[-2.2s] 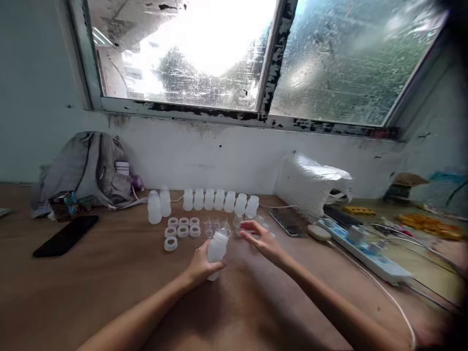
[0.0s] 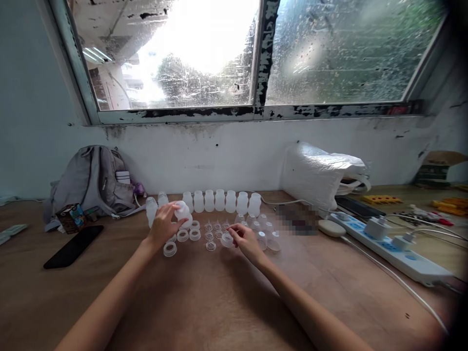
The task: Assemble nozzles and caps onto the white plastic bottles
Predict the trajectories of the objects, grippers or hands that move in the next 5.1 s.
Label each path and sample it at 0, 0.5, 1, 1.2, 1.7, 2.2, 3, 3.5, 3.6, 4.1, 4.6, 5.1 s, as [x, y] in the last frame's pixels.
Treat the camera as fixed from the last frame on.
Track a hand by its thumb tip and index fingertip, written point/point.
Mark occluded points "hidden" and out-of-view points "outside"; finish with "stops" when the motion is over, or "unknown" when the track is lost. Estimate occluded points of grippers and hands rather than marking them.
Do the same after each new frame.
white plastic bottle: [183, 214] [178, 206] stops
white screw collar ring: [227, 240] [225, 245] [222, 246] [222, 247] [217, 247] [205, 260] [200, 258] [190, 253] [189, 252] [184, 251] [182, 247] [182, 247]
clear silicone nozzle: [230, 235] [227, 240] [224, 241] [224, 242] [219, 243] [209, 256] [204, 256] [223, 243] stops
left hand: [186, 219]/[182, 210] [181, 200]/[180, 196] [181, 203]/[180, 199] [181, 203]/[181, 197] [206, 247]/[208, 229] [211, 269]/[208, 255] [205, 269]/[201, 254] [192, 262]/[192, 248] [190, 260]/[191, 246] [190, 257]/[190, 248] [180, 234]/[181, 224] [170, 196]/[159, 199]
right hand: [228, 228]/[227, 231] [225, 233]/[223, 237] [222, 239]/[221, 236] [220, 244]/[220, 239] [219, 244]/[222, 247] [210, 257]/[207, 259] [211, 259]/[201, 252] [223, 246]/[221, 237] [225, 246]/[222, 238] stops

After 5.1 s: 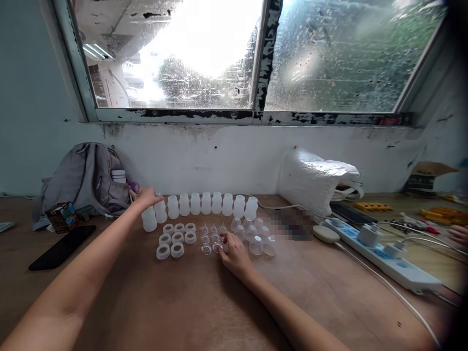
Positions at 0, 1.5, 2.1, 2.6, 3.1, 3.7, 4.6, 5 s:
white plastic bottle: [161, 212] [216, 260] [213, 277] [208, 286] [205, 289] [212, 268] [207, 286] [203, 285]
white screw collar ring: [159, 201] [222, 250] [225, 259] [223, 266] [222, 270] [216, 250] [216, 258] [214, 255]
clear silicone nozzle: hidden [226, 245] [230, 252] [230, 260] [229, 262] [218, 244] [219, 250] [217, 249]
clear dome cap: [158, 197] [226, 245] [229, 252] [236, 240] [239, 242] stops
left hand: [166, 197]/[155, 200] [218, 272]/[220, 250] [225, 286]/[226, 272] [217, 290]/[227, 282] [217, 295]/[226, 285] [223, 272]/[222, 251] [213, 290]/[220, 286] [203, 282]/[222, 277]
right hand: [221, 247]/[219, 238] [223, 237]/[226, 245] [229, 235]/[241, 249] [243, 225]/[240, 238] [236, 237]/[241, 236] [209, 247]/[209, 236] [210, 258]/[210, 257] [218, 263]/[206, 244]

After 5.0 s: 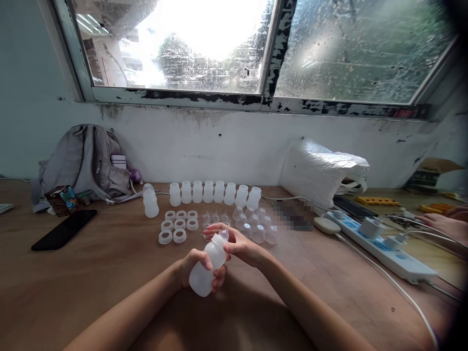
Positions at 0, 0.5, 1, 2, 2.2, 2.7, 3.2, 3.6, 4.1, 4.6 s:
white plastic bottle: [207, 269] [206, 266] [209, 265] [209, 261] [210, 263] [207, 259] [208, 242] [210, 242] [212, 241] [183, 198]
white screw collar ring: [219, 241] [218, 240] [220, 240] [220, 237] [221, 240] [220, 236] [228, 229] stops
clear silicone nozzle: [223, 235] [222, 232] [224, 232] [224, 230] [226, 234] [224, 229] [232, 224] stops
left hand: [207, 267]/[227, 262] [207, 266]/[224, 258] [218, 262]/[226, 254] [222, 258]/[225, 255] [223, 259]/[226, 255] [218, 245]/[223, 249] [218, 240]/[213, 226] [217, 250]/[214, 227] [214, 249]/[212, 226] [185, 204]/[185, 192]
right hand: [224, 249]/[210, 230] [228, 234]/[217, 228] [227, 223]/[224, 227] [228, 224]/[224, 225] [226, 226]/[226, 231] [229, 224]/[223, 221] [234, 220]/[229, 214] stops

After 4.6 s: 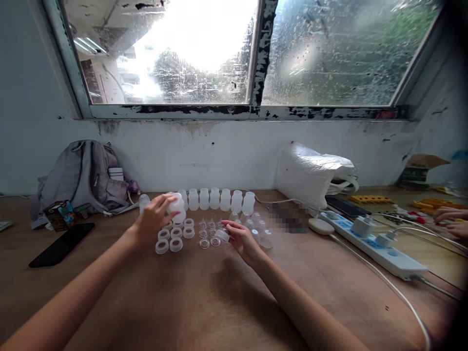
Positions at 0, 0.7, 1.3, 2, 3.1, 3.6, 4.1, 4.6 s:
white plastic bottle: [176, 208] [162, 208] stops
white screw collar ring: [222, 235] [220, 240] [218, 240] [206, 244] [202, 254] [201, 256] [193, 247] [188, 243]
clear silicone nozzle: [225, 229] [222, 235] [221, 234] [211, 241] [206, 251] [206, 253] [218, 243] [225, 240]
left hand: [179, 213]/[178, 201] [164, 204]/[163, 198] [164, 205]/[162, 199] [207, 252]/[205, 238] [206, 262]/[207, 248] [207, 265]/[207, 249] [196, 253]/[196, 247] [192, 247]/[189, 243]
right hand: [227, 226]/[224, 222] [225, 231]/[219, 227] [224, 232]/[219, 228] [216, 238]/[214, 238] [212, 256]/[209, 251] [215, 258]/[208, 252] [223, 248]/[213, 244] [228, 240]/[226, 236]

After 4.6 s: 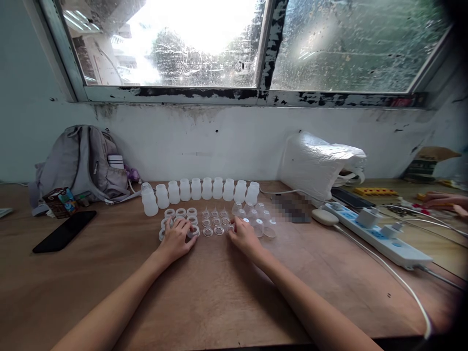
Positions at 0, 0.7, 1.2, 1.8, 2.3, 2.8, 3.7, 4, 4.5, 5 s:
white plastic bottle: [150, 204] [150, 204] [149, 201] [194, 214] [211, 246] [210, 246] [208, 254] [211, 258] [188, 272] [200, 242]
white screw collar ring: [148, 191] [148, 191] [147, 191] [202, 201] [222, 239] [223, 239] [221, 239] [224, 242] [206, 240] [202, 215]
clear silicone nozzle: [146, 185] [146, 185] [146, 186] [206, 195] [227, 235] [229, 235] [228, 236] [231, 238] [213, 233] [204, 208]
clear dome cap: [146, 186] [146, 186] [146, 187] [206, 196] [227, 235] [229, 235] [228, 235] [231, 237] [256, 216] [275, 237]
left hand: [196, 235]/[193, 231] [194, 229]/[194, 222] [157, 200]/[135, 192] [196, 222]/[190, 206] [213, 257]/[214, 235] [215, 254]/[215, 238] [212, 255]/[206, 234] [215, 260]/[209, 246] [193, 242]/[202, 253] [210, 236]/[209, 234]
right hand: [233, 229]/[230, 225] [230, 228]/[230, 227] [229, 227]/[229, 220] [234, 214]/[228, 213] [226, 220]/[232, 238] [231, 216]/[240, 234] [229, 213]/[235, 232] [231, 213]/[237, 233] [261, 198]/[254, 213] [271, 230]/[277, 226]

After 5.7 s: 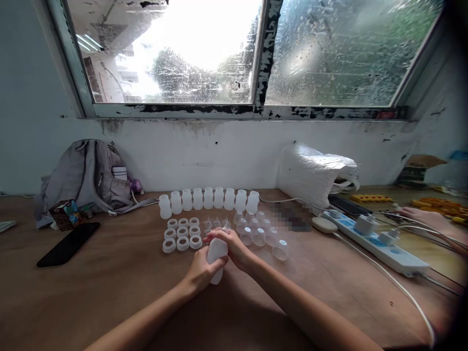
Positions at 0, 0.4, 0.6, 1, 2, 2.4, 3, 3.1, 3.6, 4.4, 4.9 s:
white plastic bottle: [216, 258] [212, 264] [209, 255] [201, 252] [180, 222] [151, 217] [155, 212] stops
white screw collar ring: [219, 241] [222, 240] [219, 230] [215, 233] [224, 228] [213, 242] [209, 258] [209, 258] [205, 251] [203, 256] [196, 249]
clear silicone nozzle: [217, 227] [224, 232] [224, 222] [220, 226] [229, 226] [218, 240] [212, 253] [212, 254] [210, 250] [208, 253] [211, 251]
left hand: [226, 257]/[223, 256] [213, 248]/[228, 264] [207, 243]/[223, 257] [204, 244]/[213, 255] [183, 223]/[187, 217] [159, 222]/[147, 215] [166, 219]/[146, 208] [165, 215]/[147, 205] [208, 264]/[209, 242] [208, 265]/[209, 250] [200, 255]/[205, 242]
right hand: [213, 234]/[210, 237] [221, 232]/[209, 232] [225, 232]/[214, 223] [227, 223]/[222, 229] [232, 223]/[231, 225] [219, 233]/[220, 237] [211, 253]/[211, 253] [209, 256]/[209, 252] [210, 255]/[212, 249] [214, 260]/[210, 253] [218, 260]/[211, 253]

